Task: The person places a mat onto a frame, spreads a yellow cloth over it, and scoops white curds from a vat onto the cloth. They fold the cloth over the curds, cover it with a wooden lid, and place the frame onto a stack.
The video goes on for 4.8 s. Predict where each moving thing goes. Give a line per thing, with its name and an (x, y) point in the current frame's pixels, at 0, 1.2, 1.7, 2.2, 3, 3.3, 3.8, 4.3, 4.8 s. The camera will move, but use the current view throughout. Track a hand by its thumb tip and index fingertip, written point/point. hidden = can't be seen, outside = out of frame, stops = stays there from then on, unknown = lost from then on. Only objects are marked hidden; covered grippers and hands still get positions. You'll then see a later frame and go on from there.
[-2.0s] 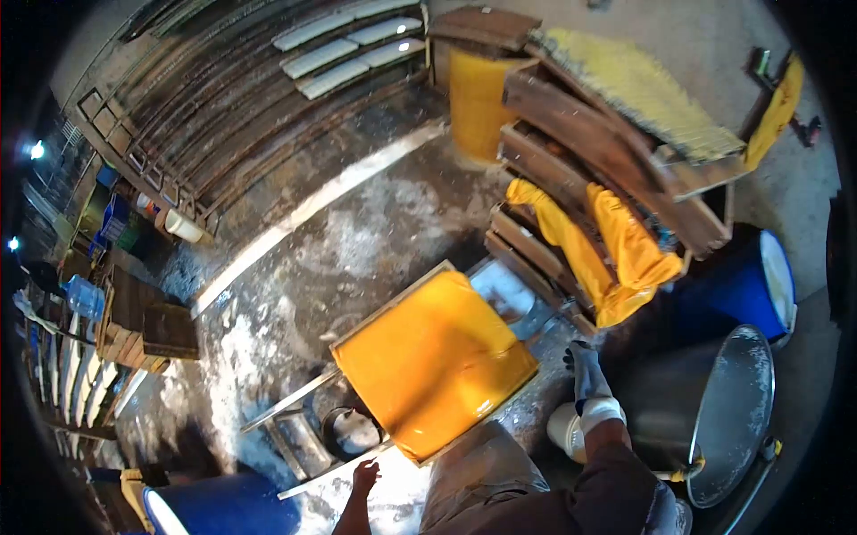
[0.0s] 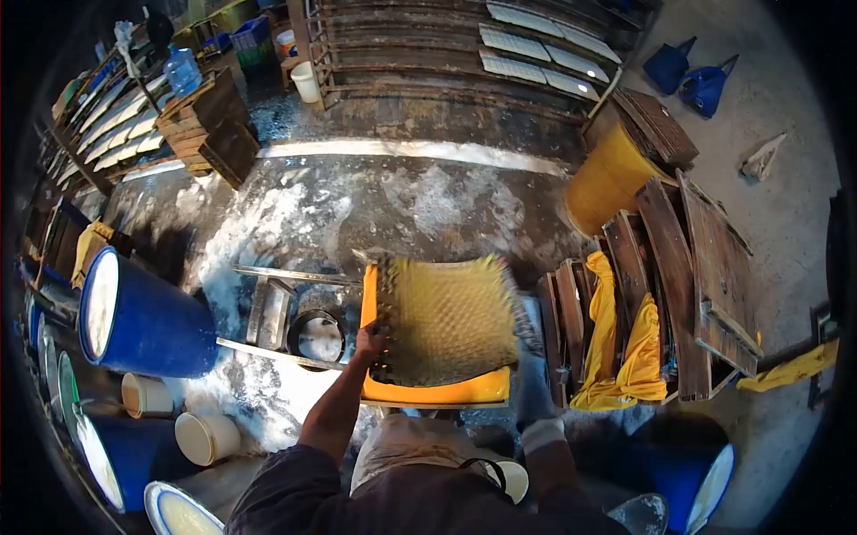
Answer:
yellow cloth: (435, 392) (435, 392) (500, 356) (504, 339) (470, 344) (466, 341) (430, 339) (421, 326) (421, 326)
yellow woven mat: (446, 321) (438, 295) stops
left hand: (388, 324)/(389, 321) (463, 290)/(457, 286) (522, 304)/(519, 303) (457, 252)/(463, 241) (326, 355)/(336, 351) (323, 346)/(326, 345) (467, 374)/(464, 371) (478, 309)/(471, 311) (434, 332)/(432, 322)
right hand: (541, 346)/(532, 339) (516, 385)/(514, 392) (518, 372)/(514, 376) (494, 367)/(497, 365) (472, 385)/(477, 380) (468, 394)/(472, 391) (500, 415)/(499, 415) (533, 434)/(529, 435) (521, 451)/(519, 451)

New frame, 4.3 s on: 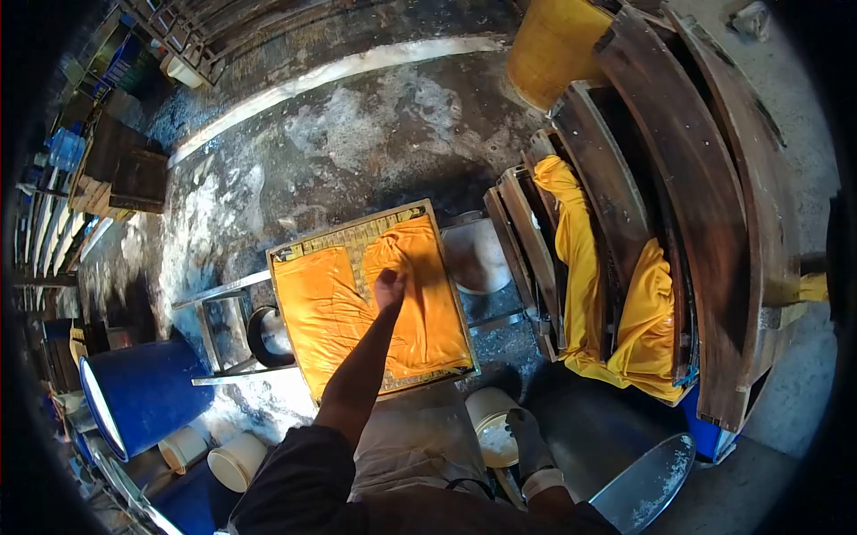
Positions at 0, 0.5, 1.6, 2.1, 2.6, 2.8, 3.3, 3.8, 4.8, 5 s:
wooden lid: (766, 187) (766, 187) (744, 190) (753, 217) (554, 338) (450, 333) (349, 320) (357, 316) (364, 320) (362, 322)
wooden mould frame with grid: (699, 214) (699, 214) (699, 214) (699, 214) (699, 214) (699, 214) (699, 214) (699, 214) (699, 214) (758, 239)
left hand: (403, 269)/(396, 274) (353, 322)/(349, 308) (728, 381)/(732, 308) (725, 363)/(725, 283) (319, 415)/(335, 384) (296, 411)/(308, 402) (263, 392)/(275, 388) (271, 384)/(284, 381) (308, 392)/(314, 388) (303, 390)/(308, 388)
right hand: (513, 412)/(511, 410) (498, 443)/(498, 439) (813, 291)/(812, 282) (807, 322)/(808, 313) (654, 516)/(672, 490) (615, 468)/(633, 441) (471, 330)/(473, 317) (463, 327)/(470, 315) (596, 429)/(618, 411) (721, 474)/(753, 471)

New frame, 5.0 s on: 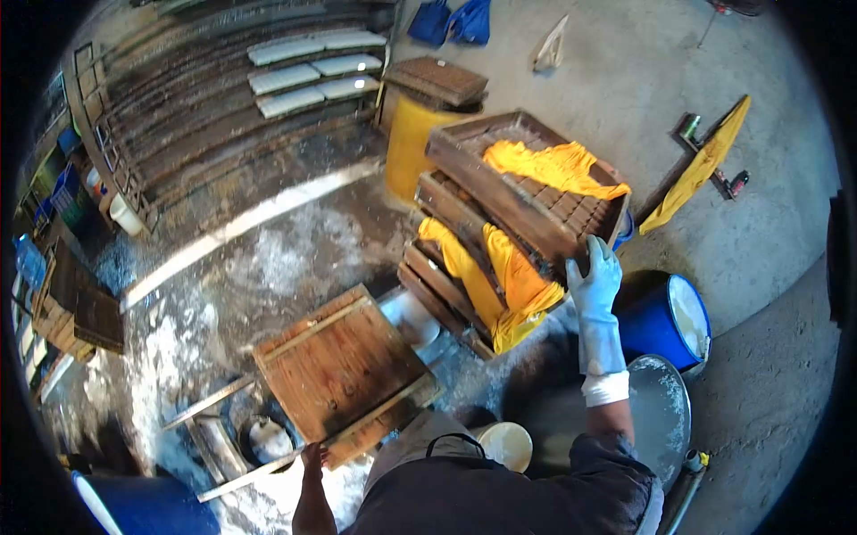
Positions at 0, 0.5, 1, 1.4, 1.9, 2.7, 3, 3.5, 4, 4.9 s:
wooden mould frame with grid: (532, 185) (573, 206) (563, 209) (557, 221) (544, 206) (542, 215) (541, 221) (528, 222) (413, 292) (367, 350)
yellow cloth: (552, 166) (552, 166) (552, 166) (593, 212) (574, 211) (558, 208) (410, 289) stops
left hand: (316, 436)/(319, 439) (429, 309)/(430, 302) (457, 259)/(452, 247) (458, 259)/(448, 247) (457, 257)/(449, 246) (449, 252)/(436, 247) (456, 180)/(441, 195) (440, 232)/(440, 240) (334, 359)/(337, 360) (274, 377)/(287, 377)
right hand: (574, 260)/(586, 242) (532, 273)/(534, 257) (642, 272)/(645, 272) (656, 229)/(658, 226) (658, 260)/(661, 259) (625, 185)/(619, 178) (613, 220)/(616, 213) (629, 212)/(635, 212) (518, 244)/(527, 240) (445, 299)/(441, 301)

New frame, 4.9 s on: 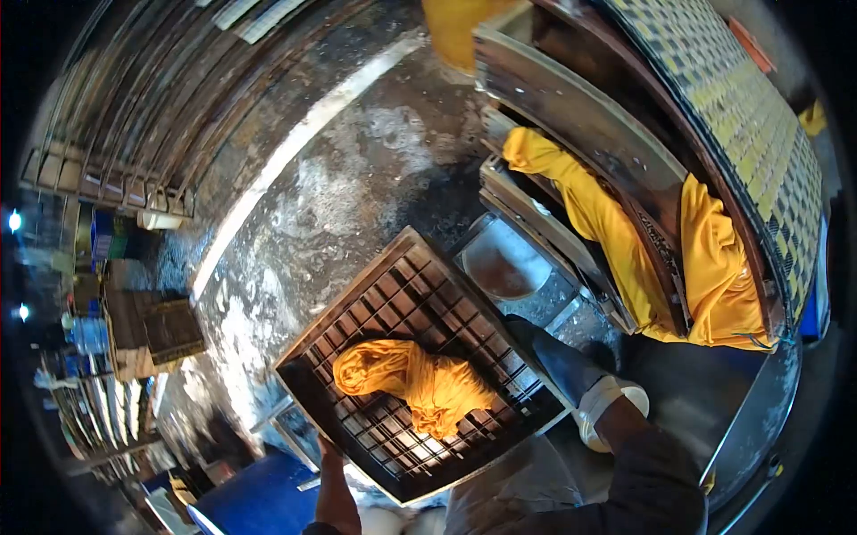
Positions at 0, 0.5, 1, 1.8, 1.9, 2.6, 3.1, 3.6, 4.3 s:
wooden mould frame with grid: (418, 368) (422, 367) (416, 370) (401, 361) (402, 366) (407, 354) stops
yellow cloth: (415, 381) (415, 381) (415, 381) (415, 381) (415, 381) (399, 414) (368, 452) hidden hidden
left hand: (318, 420)/(332, 414) (320, 421)/(336, 416) (328, 431)/(336, 437) (393, 480)/(385, 473) (393, 477)/(385, 471) (426, 419)/(409, 406) (403, 474)/(387, 449) outside unknown
right hand: (515, 321)/(511, 317) (511, 326)/(508, 322) (572, 328)/(566, 324) (549, 433)/(545, 430) (543, 428)/(541, 423) (438, 411)/(435, 371) (422, 432)/(414, 410) unknown

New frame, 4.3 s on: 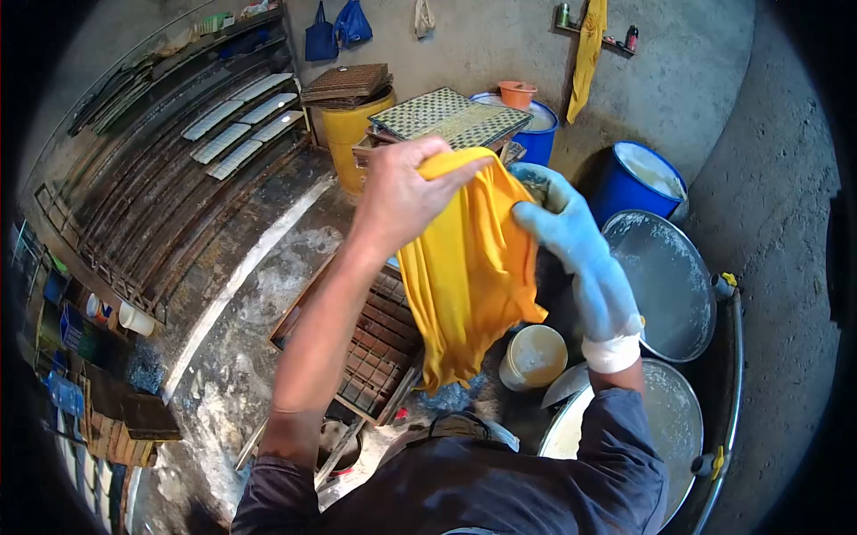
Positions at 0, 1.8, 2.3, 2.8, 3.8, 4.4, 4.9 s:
yellow cloth: (465, 267) (329, 248) (266, 290) (225, 281) (344, 320) (355, 331) (349, 330)
left hand: (476, 167)/(460, 165) (134, 189)/(183, 127) unknown
right hand: (520, 209)/(519, 168) (550, 296)/(552, 283) (596, 112)/(592, 83) outside (358, 240)/(348, 232) (454, 294)/(456, 293) (455, 293)/(459, 291)

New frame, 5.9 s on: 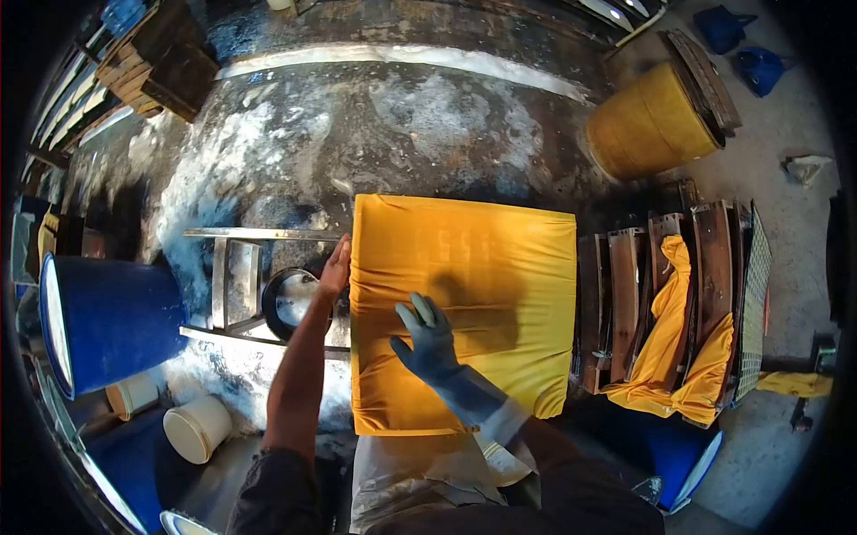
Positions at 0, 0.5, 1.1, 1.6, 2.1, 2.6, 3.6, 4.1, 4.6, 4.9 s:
yellow cloth: (462, 314) (467, 306) (464, 304) (469, 310) (484, 318) (481, 313) (480, 320) stops
left hand: (346, 245)/(354, 243) (328, 224)/(319, 209) (562, 271)/(569, 256) (562, 266)/(563, 237) (562, 327)/(567, 301) (558, 382)/(568, 350) (404, 350)/(404, 338) (485, 464)/(489, 453) (473, 524)/(468, 516) (465, 532)/(461, 523)
right hand: (397, 335)/(402, 304) (430, 249)/(431, 232) (561, 208)/(561, 202) (579, 337)/(578, 322) (593, 409)/(590, 402) (621, 416)/(618, 409) outside outside outside outside

